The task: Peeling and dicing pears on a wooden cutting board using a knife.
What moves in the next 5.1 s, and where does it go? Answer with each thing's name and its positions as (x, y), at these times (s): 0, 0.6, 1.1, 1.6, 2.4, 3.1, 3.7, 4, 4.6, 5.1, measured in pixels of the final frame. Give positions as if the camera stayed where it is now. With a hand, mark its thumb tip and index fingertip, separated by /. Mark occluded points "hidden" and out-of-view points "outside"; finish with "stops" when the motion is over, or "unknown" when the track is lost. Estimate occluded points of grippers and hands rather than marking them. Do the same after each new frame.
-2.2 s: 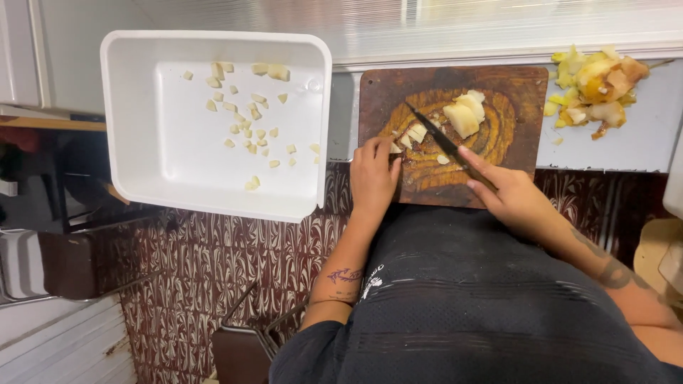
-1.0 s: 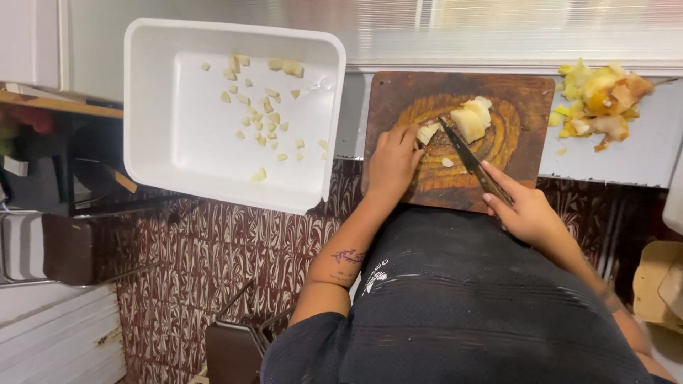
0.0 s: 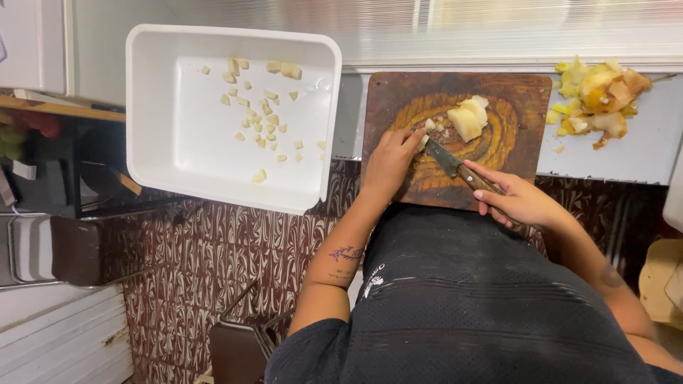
knife with wooden handle: (455, 166) (388, 145) (429, 92) (592, 111) (550, 126) (536, 137) (536, 148) (518, 154) (447, 183) (468, 153)
peeled pear wedge: (465, 123) (465, 123) (465, 123) (465, 123) (465, 123) (465, 123) (469, 125) (456, 131) (399, 143) (416, 139)
bunch of diced pear pieces: (423, 141) (342, 126) (299, 147) (295, 144) (295, 144) (295, 144) hidden hidden hidden hidden
left hand: (416, 151)/(422, 131) (340, 136)/(334, 120) (307, 162)/(294, 149) (427, 135)/(435, 124) (444, 166)/(440, 159) (270, 170)/(270, 149) (451, 130)/(470, 120) (448, 138)/(453, 124) (402, 147)/(397, 132) (423, 151)/(404, 131)
right hand: (479, 193)/(466, 159) (422, 170)/(400, 135) (451, 143)/(443, 86) (578, 178)/(620, 121) (552, 183)/(570, 131) (544, 187)/(555, 141) (542, 196)/(551, 158) (528, 198)/(534, 158) (478, 206)/(459, 178) (487, 192)/(480, 156)

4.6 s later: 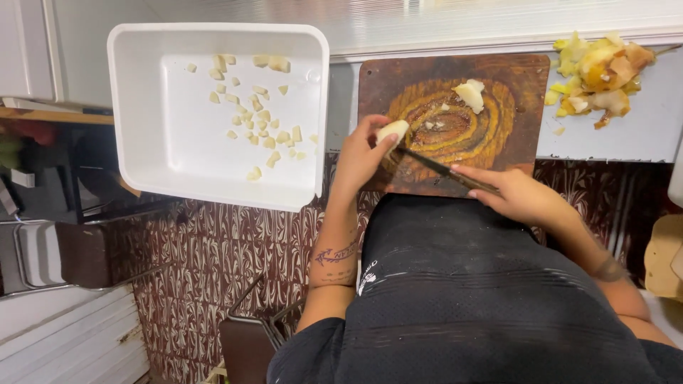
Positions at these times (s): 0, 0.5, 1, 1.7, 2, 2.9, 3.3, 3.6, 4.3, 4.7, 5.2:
knife with wooden handle: (443, 171) (462, 139) (445, 142) (439, 131) (436, 145) (431, 138) (428, 148) (426, 146) (443, 149) (427, 149) (423, 144)
peeled pear wedge: (392, 132) (410, 127) (414, 123) (415, 125) (410, 128) stops
left hand: (395, 136)/(389, 121) (417, 139)/(397, 119) (421, 135)/(402, 119) (420, 133)/(405, 118) (416, 142)/(397, 122) (414, 142)/(399, 126) (411, 145)/(395, 130) (411, 144)/(397, 132) (408, 141)/(397, 129) (405, 146)/(394, 137) (406, 143)/(397, 139)
right hand: (475, 193)/(454, 165) (483, 178)/(475, 142) (473, 180)/(458, 147) (473, 167)/(451, 136) (465, 181)/(447, 150) (468, 174)/(440, 145) (460, 183)/(439, 158) (459, 179)/(434, 155) (468, 183)/(453, 152) (461, 186)/(439, 157) (454, 179)/(432, 149)

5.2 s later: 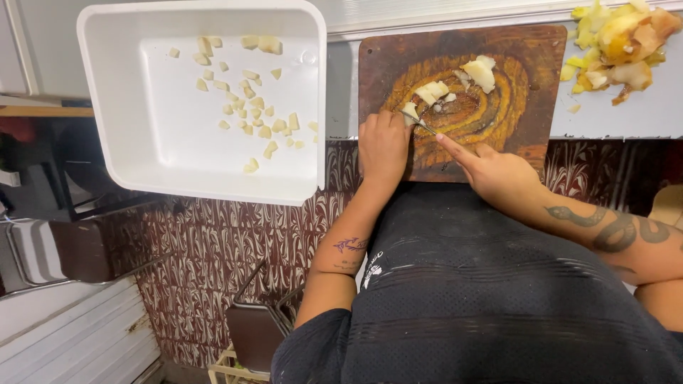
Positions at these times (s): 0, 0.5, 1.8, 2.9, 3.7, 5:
knife with wooden handle: (429, 129) (444, 137) (453, 143) (650, 152) (550, 112) (671, 86)
peeled pear wedge: (410, 114) (408, 112) (401, 111) (609, 41) hidden hidden
left hand: (409, 128)/(399, 124) (410, 126)/(398, 120) (400, 120)/(393, 120) (606, 44)/(601, 31) (386, 126)/(391, 111) (421, 111)/(415, 87)
right hand: (463, 166)/(438, 135) (480, 176)/(459, 142) (486, 180)/(465, 142) (631, 207)/(662, 161) (563, 162)/(565, 110) (629, 141)/outside

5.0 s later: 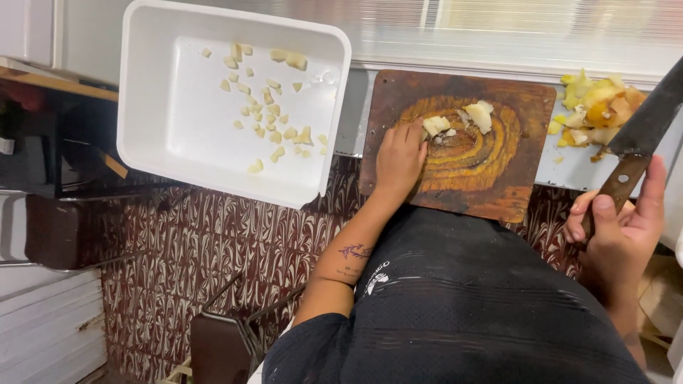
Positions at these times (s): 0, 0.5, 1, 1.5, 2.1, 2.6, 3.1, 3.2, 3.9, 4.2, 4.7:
knife with wooden handle: (635, 151) (623, 154) (579, 160) (591, 161) (610, 152) (631, 167) (578, 160) (566, 162) (548, 152) (552, 159) (556, 161)
bunch of cut pear chunks: (437, 125) (437, 125) (437, 125) (437, 125) (437, 125) (438, 124) (430, 128) (430, 131) (431, 136) (432, 143) (265, 132)
small pear chunk: (423, 137) (399, 144) (273, 145) (261, 136) hidden hidden hidden hidden hidden hidden hidden
left hand: (423, 144)/(420, 122) (396, 152)/(392, 131) (277, 146)/(275, 138) (266, 140)/(259, 140) (354, 136)/(334, 118) (423, 131)/(444, 123) (426, 142)/(436, 113) (426, 140)/(438, 118) (432, 147)/(431, 129) (434, 149)/(430, 131) (278, 135)/(261, 122)
right hand: (599, 193)/(659, 156) (594, 187)/(644, 150) (573, 167)/(558, 193) (578, 172)/(574, 185) (584, 183)/(631, 150) (597, 209)/(650, 175) (559, 209)/(595, 167) (553, 208)/(584, 166) (544, 202)/(568, 150) (558, 208)/(572, 155) (566, 211)/(576, 160)

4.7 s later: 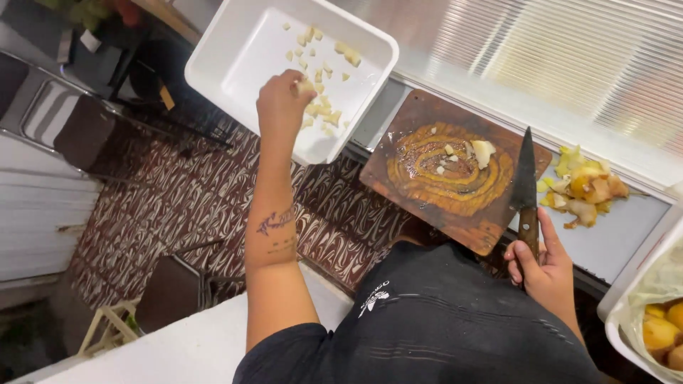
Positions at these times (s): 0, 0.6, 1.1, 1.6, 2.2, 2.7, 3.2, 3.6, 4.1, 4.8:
knife with wooden handle: (526, 203) (526, 210) (541, 229) (566, 264) (551, 244) (506, 216) (440, 185) (438, 180) (434, 182) (429, 186)
peeled pear slice: (482, 153) (482, 153) (482, 153) (482, 153) (481, 155) (432, 159) (416, 164) stops
left hand: (315, 93)/(307, 80) (306, 89)/(295, 69) (418, 105)/(424, 113) (595, 181)/(605, 182) (474, 151)/(495, 146) (430, 164)/(430, 152) (418, 173)/(410, 162) (418, 174)/(410, 163) (414, 176)/(407, 165) (411, 177)/(407, 167)
right hand: (520, 247)/(543, 207) (520, 253)/(541, 213) (533, 270)/(559, 233) (545, 306)/(581, 278) (537, 287)/(567, 255) (506, 256)/(518, 223) (454, 226)/(448, 193) (456, 221)/(446, 191) (451, 224)/(440, 192) (449, 225)/(435, 192)

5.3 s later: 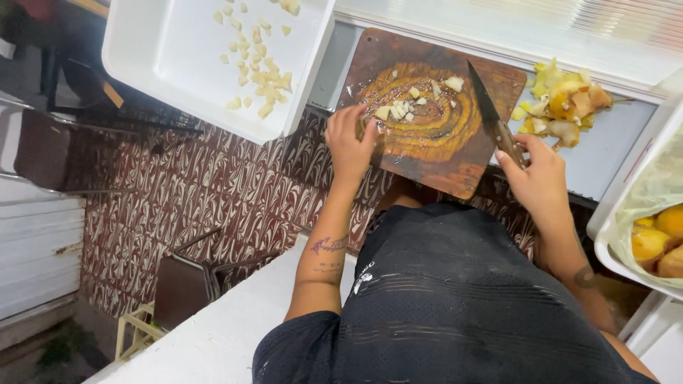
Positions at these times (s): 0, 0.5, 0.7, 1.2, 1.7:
knife with wooden handle: (495, 123) (509, 107) (527, 104) (478, 79) (220, 117)
wooden cutting board: (429, 111) (426, 112) (428, 123) (359, 116) (193, 120)
left hand: (372, 125)/(368, 112) (421, 163)/(422, 167) (422, 173)/(420, 176) (356, 177)/(352, 195) (244, 156)/(241, 194)
right hand: (499, 154)/(509, 138) (514, 145)/(525, 129) (525, 146)/(538, 129) (498, 138)/(522, 99) (266, 124)/(246, 111)

